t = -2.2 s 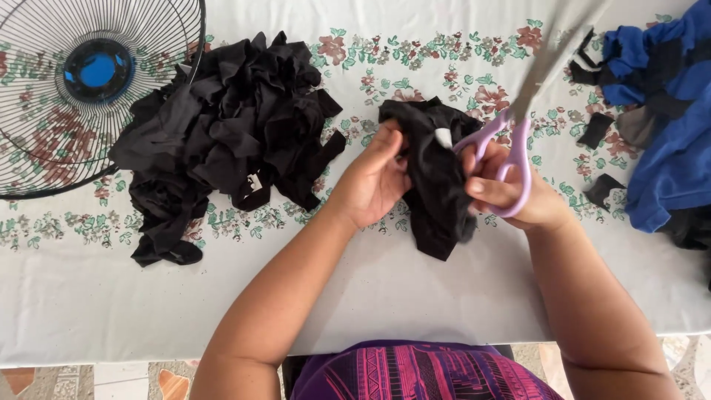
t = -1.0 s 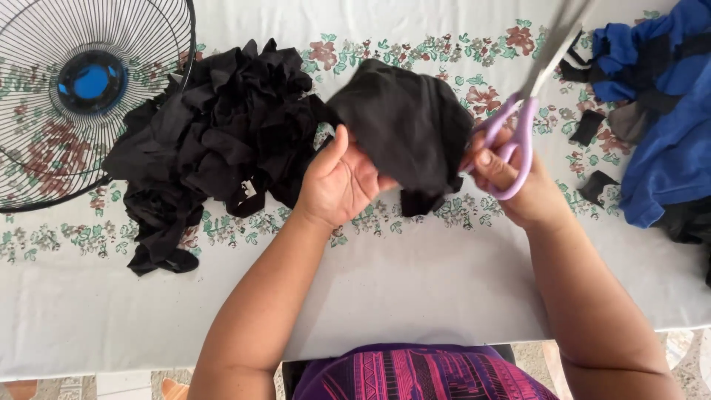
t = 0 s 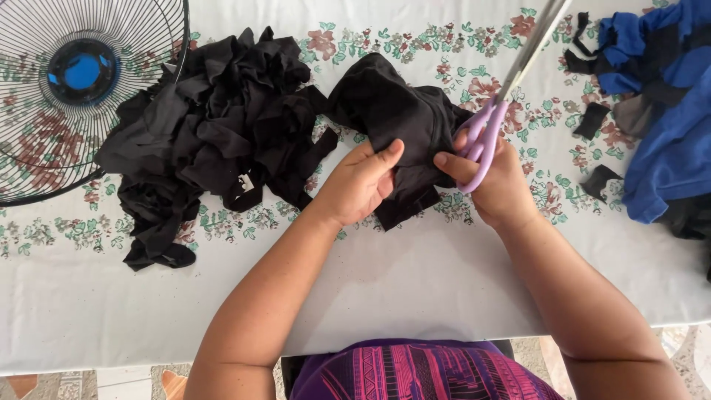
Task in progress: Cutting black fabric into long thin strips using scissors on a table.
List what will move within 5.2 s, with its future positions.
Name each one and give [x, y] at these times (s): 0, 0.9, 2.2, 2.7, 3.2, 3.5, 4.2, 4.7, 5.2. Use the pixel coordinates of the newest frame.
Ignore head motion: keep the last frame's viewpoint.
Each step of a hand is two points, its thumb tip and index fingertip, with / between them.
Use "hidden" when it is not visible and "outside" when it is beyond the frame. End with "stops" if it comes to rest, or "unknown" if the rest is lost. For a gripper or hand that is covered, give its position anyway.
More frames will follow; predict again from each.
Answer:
purple-handled scissors: [501, 97] [482, 124] [411, 183] [414, 182] [419, 178] [418, 173] [419, 175] [417, 173] [414, 184]
black fabric piece with white tag: [400, 131] [396, 130] [392, 114] [386, 114] [396, 115] [395, 110] [389, 114] stops
left hand: [396, 145]/[425, 137] [374, 153]/[382, 99] [371, 112]/[354, 74] [372, 116]/[351, 76] [397, 133]/[359, 61] [392, 132]/[355, 63] [396, 145]/[395, 100] [384, 124]/[377, 92] [338, 90]/[379, 89]
right hand: [440, 163]/[460, 148] [433, 210]/[446, 189] [412, 241]/[430, 245] [417, 227]/[430, 241] [420, 221]/[435, 245] [422, 214]/[436, 239] [428, 220]/[430, 245] [427, 217]/[432, 242] [417, 230]/[433, 248]

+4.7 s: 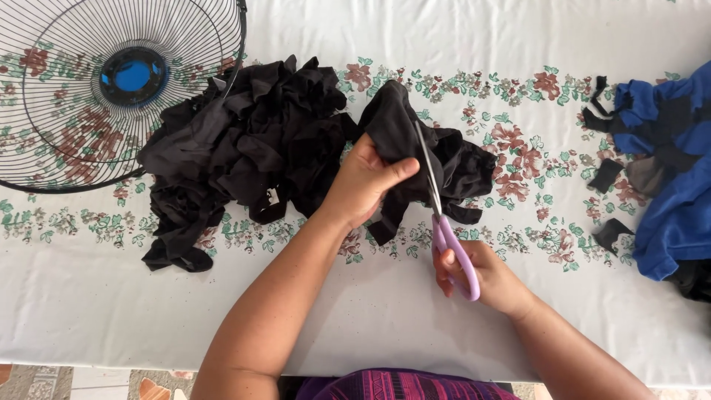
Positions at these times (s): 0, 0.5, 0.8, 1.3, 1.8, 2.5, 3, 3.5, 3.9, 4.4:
purple-handled scissors: [437, 209] [432, 219] [430, 220] [434, 219] [440, 212] [447, 219] [450, 201] [423, 221] stops
left hand: [412, 160]/[408, 130] [373, 124]/[410, 127] [345, 122]/[389, 114] [398, 180]/[408, 134] [415, 200]/[428, 144] [428, 184]/[422, 140] [378, 130]/[389, 134] [359, 126]/[362, 128] [374, 126]/[393, 103] [356, 130]/[368, 111]
right hand: [443, 252]/[444, 277] [433, 264]/[445, 283] [433, 265]/[444, 285] [439, 265]/[446, 282] [440, 256]/[448, 277] [440, 277]/[434, 261] [459, 246]/[447, 261] [431, 264]/[435, 279] [435, 259]/[434, 274] [431, 267]/[436, 280]

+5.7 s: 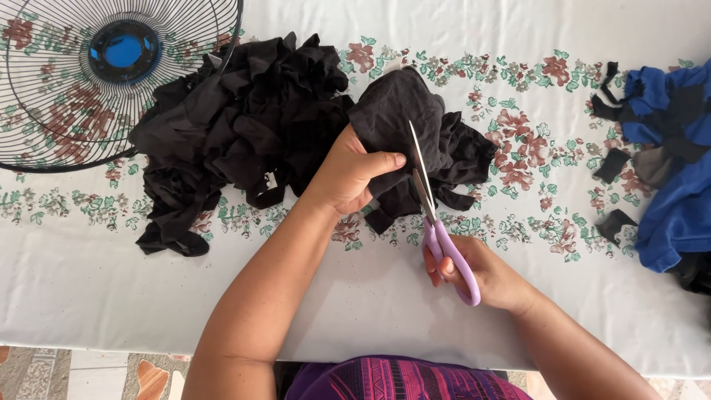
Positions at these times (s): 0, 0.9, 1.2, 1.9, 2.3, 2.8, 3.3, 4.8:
purple-handled scissors: [431, 216] [438, 205] [431, 208] [436, 205] [442, 205] [455, 209] [457, 209] [428, 212]
black fabric piece with white tag: [416, 140] [416, 140] [409, 136] [416, 144] [422, 153] [421, 153] [423, 159] [388, 134]
left hand: [401, 160]/[410, 126] [404, 148]/[414, 114] [360, 109]/[350, 112] [385, 143]/[386, 131] [418, 159]/[419, 135] [370, 110]/[392, 87] [401, 163]/[418, 122] [305, 97]/[379, 85]
right hand: [444, 266]/[434, 273] [441, 249]/[447, 267] [435, 252]/[446, 272] [439, 248]/[445, 267] [447, 250]/[443, 266] [453, 256]/[457, 269] [463, 256]/[463, 267] [428, 256]/[443, 272]

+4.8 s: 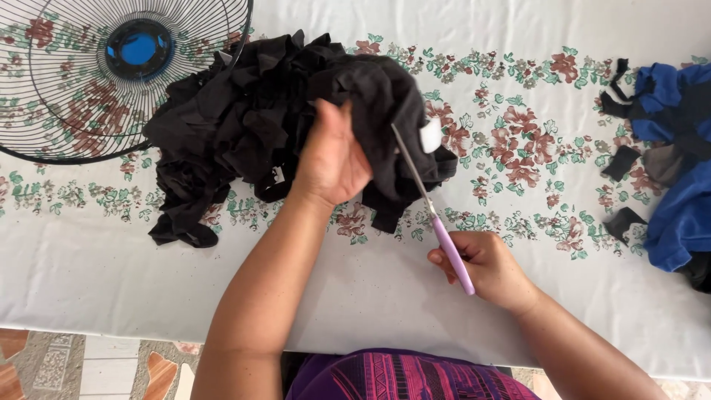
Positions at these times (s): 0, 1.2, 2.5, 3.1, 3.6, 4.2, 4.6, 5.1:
purple-handled scissors: [431, 210] [435, 206] [447, 202] [431, 209] [442, 205] [440, 206] [445, 203] [425, 215]
black fabric piece with white tag: [392, 131] [392, 127] [397, 133] [398, 139] [404, 143] [402, 146] stops
left hand: [310, 92]/[383, 81] [385, 145]/[375, 81] [404, 155]/[398, 98] [397, 133]/[390, 97] [432, 173]/[422, 128] [417, 150]/[414, 123] [430, 164]/[420, 131] [356, 99]/[387, 95]
right hand: [430, 254]/[444, 271] [435, 249]/[443, 263] [460, 247]/[450, 264] [436, 251]/[441, 267] [450, 251]/[439, 263] [447, 249]/[442, 267] [457, 248]/[442, 267] [427, 256]/[433, 271]

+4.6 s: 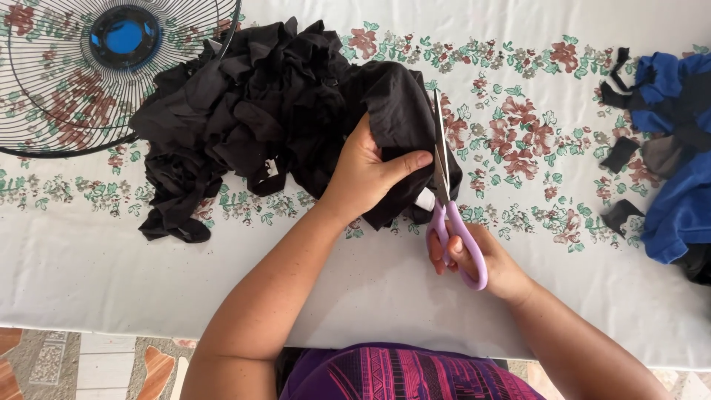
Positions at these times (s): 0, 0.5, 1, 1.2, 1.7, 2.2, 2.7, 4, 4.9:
purple-handled scissors: [443, 197] [423, 209] [416, 214] [418, 214] [423, 210] [414, 222] [431, 206] [434, 202] [448, 194]
black fabric piece with white tag: [401, 137] [401, 142] [403, 149] [400, 144] [393, 133] [396, 146] [390, 136] [388, 124] [406, 135]
left hand: [428, 156]/[418, 123] [351, 90]/[383, 85] [380, 113]/[393, 98] [371, 109]/[398, 102] [304, 78]/[356, 55] [363, 118]/[373, 107] [359, 94]/[373, 91] [389, 150]/[363, 101] [415, 189]/[411, 103]
right hand: [455, 243]/[441, 261] [425, 250]/[432, 265] [423, 259]/[430, 269] [425, 261]/[434, 270] [428, 252]/[445, 271] [427, 264]/[449, 279] [439, 251]/[449, 263] [436, 246]/[439, 261] [465, 242]/[443, 257]

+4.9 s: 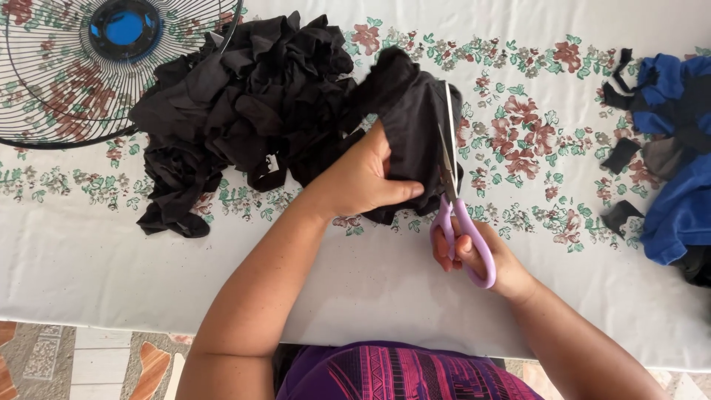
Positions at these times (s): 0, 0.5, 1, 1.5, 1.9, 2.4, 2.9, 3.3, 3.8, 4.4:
purple-handled scissors: [452, 193] [440, 198] [435, 207] [448, 198] [444, 203] [445, 201] [441, 210] [441, 209] [442, 213] [448, 215]
black fabric piece with white tag: [411, 133] [398, 137] [395, 133] [405, 134] [409, 132] [403, 143] [398, 149] [398, 151] [406, 156] [401, 157]
left hand: [419, 188]/[416, 101] [400, 119]/[400, 92] [393, 138]/[386, 80] [418, 170]/[418, 101] [417, 167]/[417, 105] [388, 120]/[394, 104] [370, 105]/[380, 93] [375, 121]/[385, 119] [384, 179]/[403, 129] [375, 163]/[391, 113]
right hand: [469, 242]/[446, 257] [451, 242]/[446, 260] [454, 255]/[451, 268] [471, 250]/[443, 260] [461, 256]/[446, 259] [460, 251]/[454, 257] [446, 253]/[458, 262] [449, 254]/[463, 262] [456, 258]/[472, 262] [466, 265]/[482, 264]

